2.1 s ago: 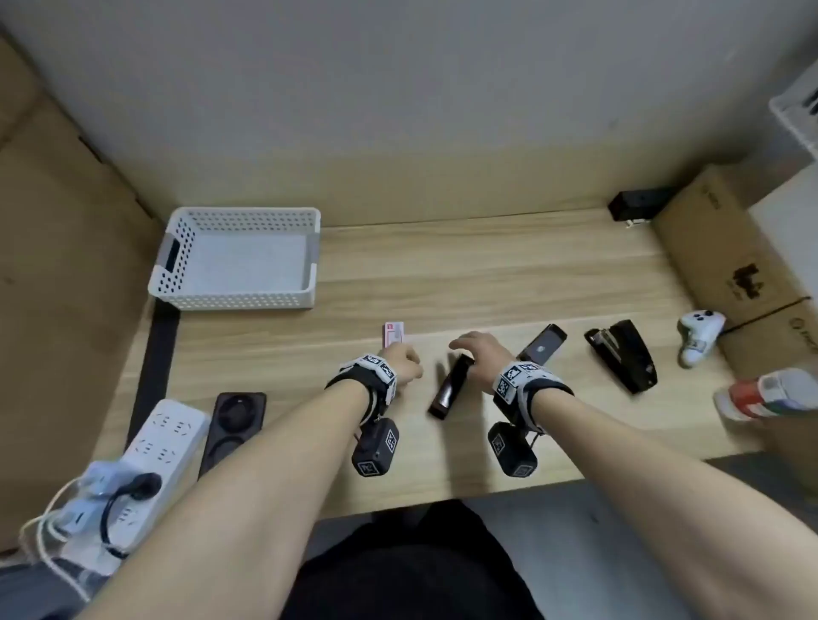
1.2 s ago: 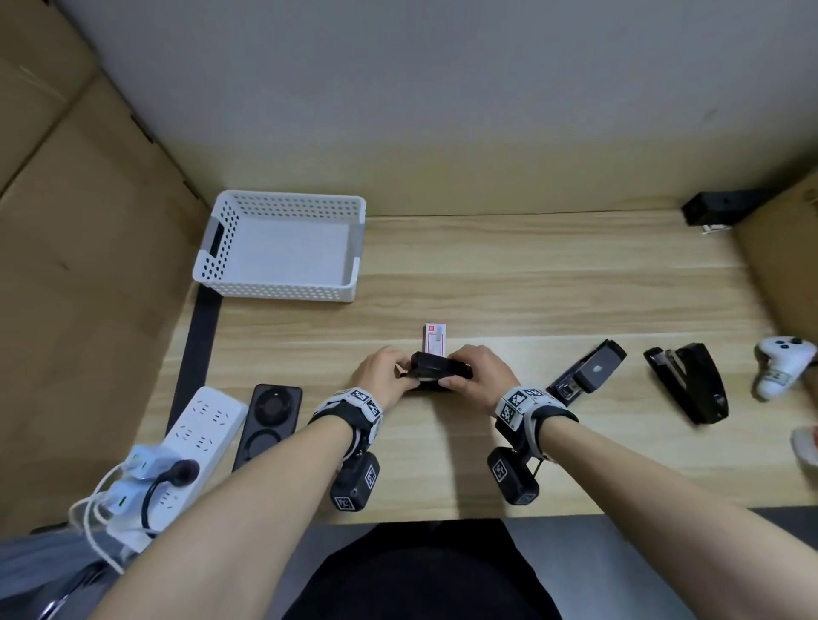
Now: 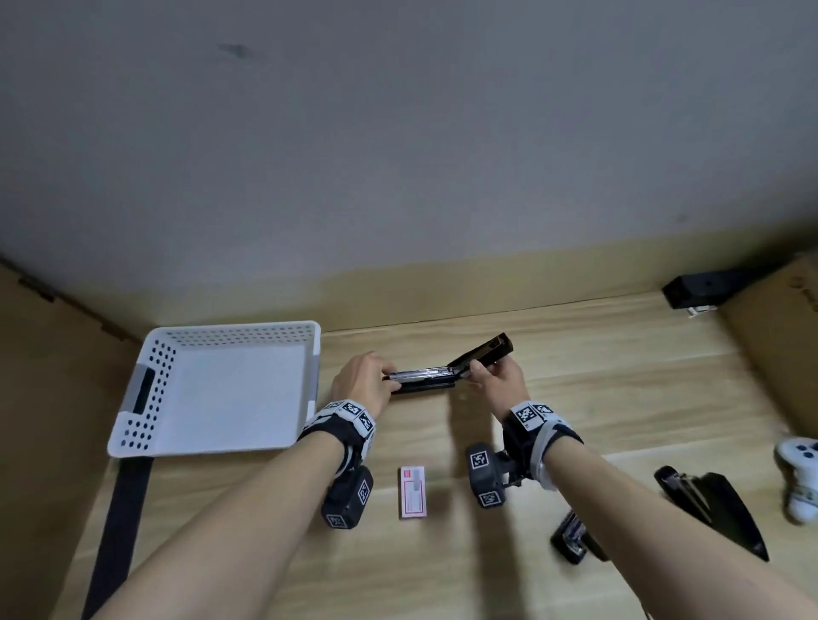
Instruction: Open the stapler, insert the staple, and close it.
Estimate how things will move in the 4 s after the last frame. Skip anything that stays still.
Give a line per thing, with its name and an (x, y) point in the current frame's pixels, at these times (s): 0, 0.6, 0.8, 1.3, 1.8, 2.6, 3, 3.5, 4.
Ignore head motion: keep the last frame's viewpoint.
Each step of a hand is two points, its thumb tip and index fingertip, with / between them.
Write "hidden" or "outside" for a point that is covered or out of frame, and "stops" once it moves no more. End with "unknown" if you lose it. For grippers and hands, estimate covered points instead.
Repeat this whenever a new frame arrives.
small pink and white staple box: (412, 491) (412, 491) (412, 491) (412, 491) (416, 508) (402, 545) (415, 542) (421, 526) (423, 485)
left hand: (397, 381)/(395, 374) (388, 376)/(394, 373) (389, 379)/(392, 364) (400, 440)/(396, 414) (404, 524)/(404, 498) (394, 572)/(396, 534) (391, 570)/(394, 547) (382, 550)/(389, 533) (387, 509)/(393, 484)
right hand: (471, 364)/(473, 362) (468, 364)/(474, 362) (470, 365)/(474, 369) (464, 432)/(462, 424) (469, 523)/(446, 510) (424, 549)/(432, 552) (437, 546)/(448, 554) (457, 529)/(468, 537) (464, 492)/(466, 499)

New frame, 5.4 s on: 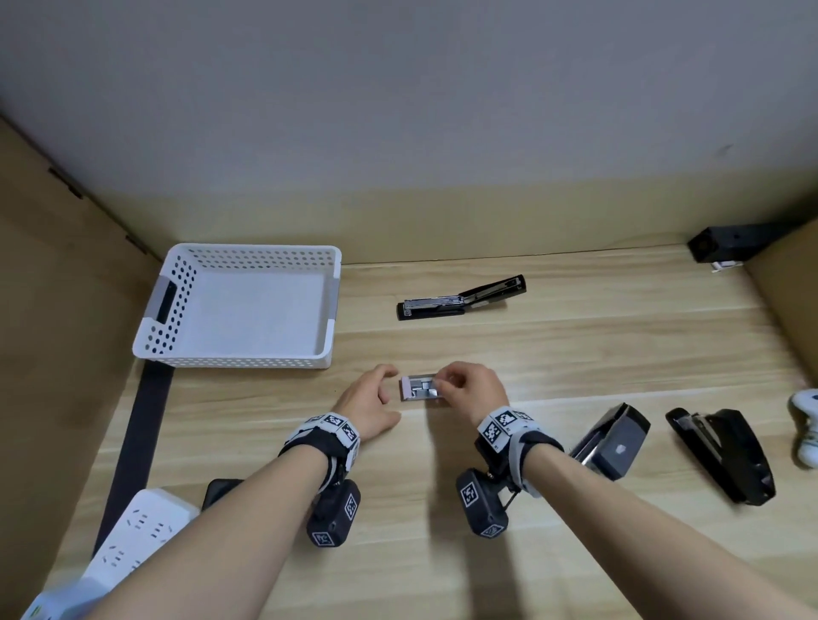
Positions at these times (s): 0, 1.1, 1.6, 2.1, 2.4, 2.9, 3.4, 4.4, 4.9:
short silver staple strip: hidden (426, 344) (442, 334) (451, 339) (448, 338) (444, 336) (444, 327) stops
short silver staple strip: hidden hidden hidden hidden (414, 345) (415, 340) (425, 310) (446, 300) (439, 305)
left hand: (398, 415)/(397, 372) (413, 352)/(413, 343) (425, 341)/(424, 346) (418, 336)/(404, 336) (414, 350)/(415, 339) (417, 342)/(416, 343) (427, 312)/(426, 312) (442, 303)/(441, 303) (435, 296)/(440, 301)
right hand: (436, 383)/(437, 385) (428, 336)/(429, 342) (445, 329)/(446, 332) (448, 350)/(449, 335) (447, 331)/(446, 336) (443, 332)/(448, 336) (443, 322)/(460, 329) (477, 341)/(505, 284) (477, 341)/(506, 282)

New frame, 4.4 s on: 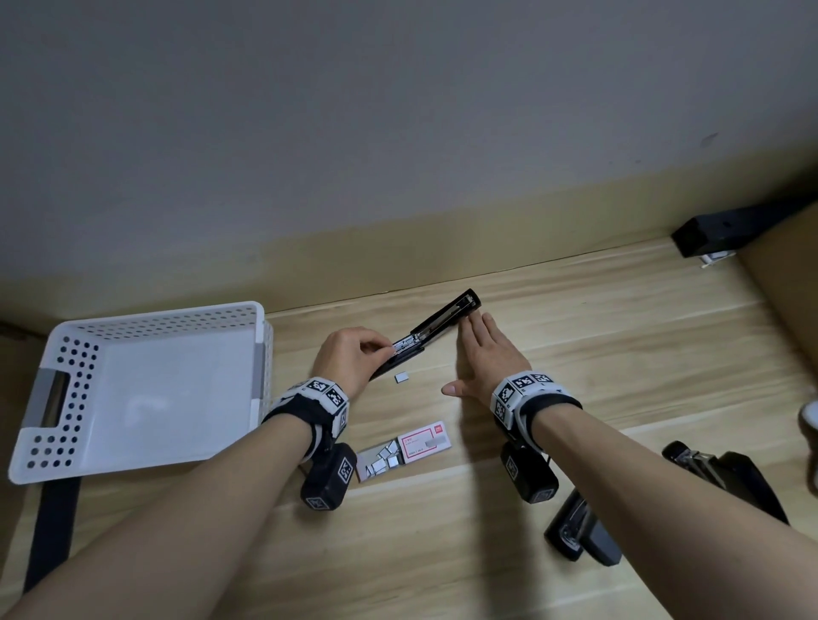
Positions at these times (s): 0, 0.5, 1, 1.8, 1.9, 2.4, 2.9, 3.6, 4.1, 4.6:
slim black stapler: (422, 335) (421, 336) (417, 337) (414, 340) (414, 340) (418, 339) (412, 334) (409, 315) (417, 329) (437, 333)
short silver staple strip: (397, 346) (390, 352) hidden hidden hidden hidden hidden hidden (313, 310) (313, 310)
left hand: (392, 351)/(392, 352) (384, 343)/(391, 347) (387, 355)/(395, 358) (373, 365)/(378, 369) (375, 366)/(381, 367) (376, 346)/(384, 340) (347, 375)/(353, 370) (348, 333)/(356, 308) (360, 332)/(362, 318) (376, 327)/(363, 327)
right hand: (441, 388)/(467, 313) (440, 387)/(467, 312) (442, 387)/(468, 313) (440, 388)/(467, 315) (440, 388)/(466, 315) (440, 387)/(465, 319) (447, 282)/(450, 305) (460, 329)/(444, 302) (465, 337)/(455, 318) (474, 311)/(492, 312)

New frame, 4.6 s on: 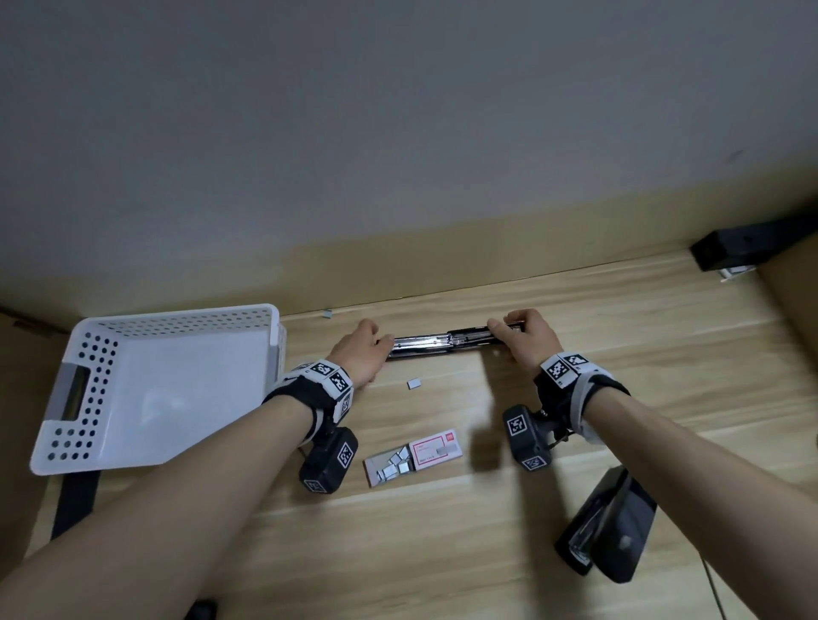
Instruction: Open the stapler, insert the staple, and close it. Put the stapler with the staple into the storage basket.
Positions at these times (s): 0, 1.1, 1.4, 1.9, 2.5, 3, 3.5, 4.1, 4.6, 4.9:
slim black stapler: (450, 340) (456, 337) (456, 337) (456, 337) (456, 337) (456, 337) (454, 339) (483, 319) stops
short silver staple strip: (414, 384) (419, 339) (419, 339) (417, 338) (419, 339) (419, 341) hidden hidden hidden hidden
short silver staple strip: (327, 313) (327, 313) (327, 313) (327, 313) (327, 313) (327, 313) (327, 313) (327, 313) (360, 340) (381, 357)
left hand: (390, 333)/(377, 332) (426, 338)/(423, 337) (422, 337)/(421, 338) (422, 337)/(418, 341) (419, 339)/(419, 341) (422, 340)/(419, 342) (398, 346)/(398, 349) (394, 326)/(390, 317) (343, 363)/(348, 344) (385, 365)/(396, 365)
right hand: (488, 320)/(505, 320) (484, 384)/(531, 350) (481, 386)/(530, 351) (480, 388)/(530, 351) (479, 390)/(531, 351) (479, 390)/(531, 351) (485, 386)/(530, 350) (452, 386)/(445, 353) (441, 385)/(430, 362) (458, 385)/(448, 373)

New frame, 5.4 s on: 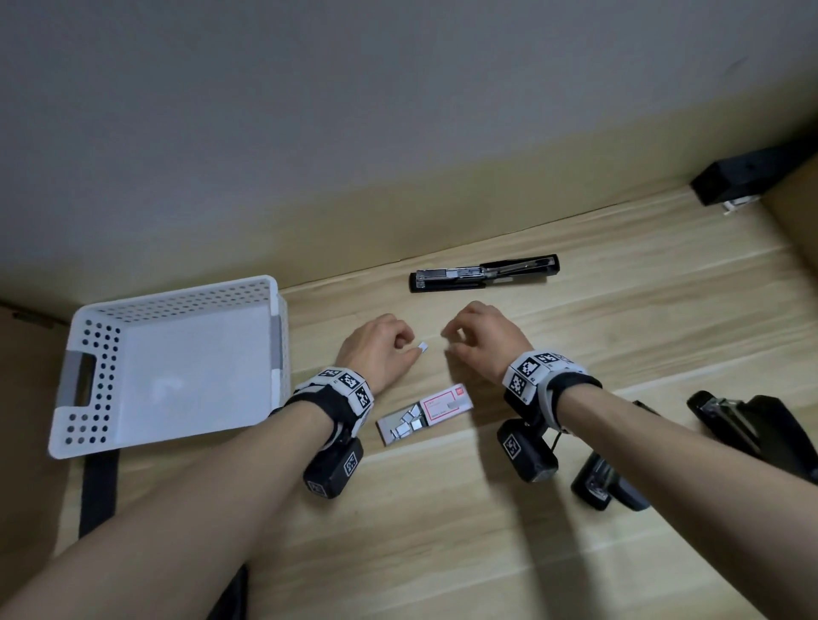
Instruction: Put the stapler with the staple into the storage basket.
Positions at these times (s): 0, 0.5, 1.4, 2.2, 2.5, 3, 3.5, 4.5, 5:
short silver staple strip: (423, 345) hidden hidden hidden (430, 328) (428, 328) (427, 327) (426, 364) (434, 270)
left hand: (418, 347)/(413, 344) (424, 335)/(422, 340) (423, 323)/(428, 331) (425, 319)/(425, 319) (432, 338)/(431, 321) (375, 337)/(372, 306) (377, 331)/(374, 306) (433, 362)/(423, 354) (435, 270)/(429, 271)
right hand: (450, 345)/(446, 336) (444, 344)/(452, 335) (442, 343)/(444, 325) (458, 316)/(457, 326) (457, 319)/(456, 326) (426, 322)/(429, 322) (428, 318)/(429, 326) (485, 327)/(483, 326) (483, 318)/(472, 305)

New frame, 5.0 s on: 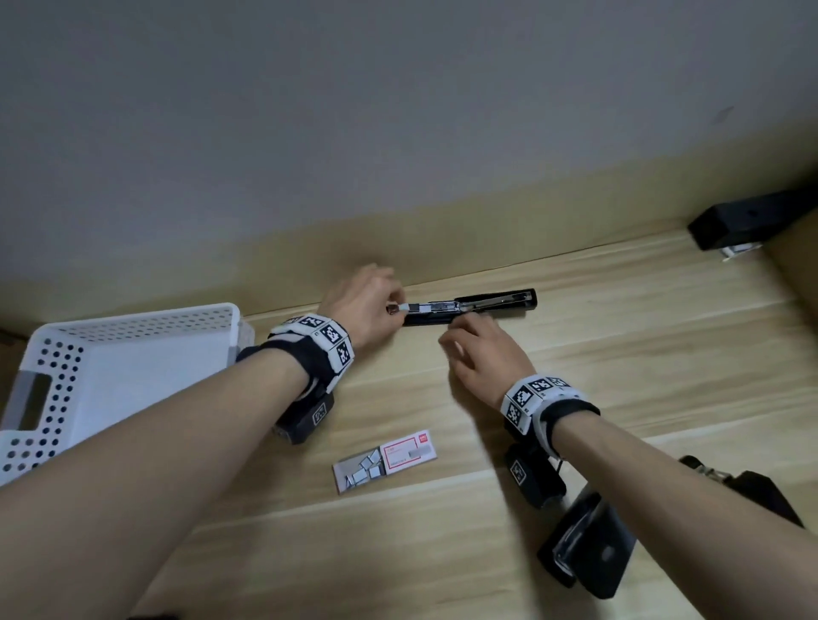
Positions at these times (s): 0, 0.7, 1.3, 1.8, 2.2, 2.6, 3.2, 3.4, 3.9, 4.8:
small pink and white staple box: (385, 460) (385, 460) (385, 460) (385, 460) (385, 460) (366, 466) (353, 478) (357, 479) (356, 481) (397, 455)
left hand: (404, 308)/(399, 308) (409, 310)/(407, 310) (409, 318)/(407, 315) (415, 319)/(406, 311) (357, 403)/(355, 392) (348, 489)/(350, 476) (334, 491)/(343, 479) (334, 490)/(341, 479) (335, 494)/(345, 482) (358, 389)/(373, 388)
right hand: (455, 359)/(446, 344) (465, 366)/(444, 337) (462, 367)/(444, 336) (459, 368)/(444, 336) (415, 409)/(414, 407) (368, 483)/(365, 476) (358, 484)/(355, 485) (358, 489)/(357, 479) (357, 494)/(362, 485) (408, 400)/(410, 393)

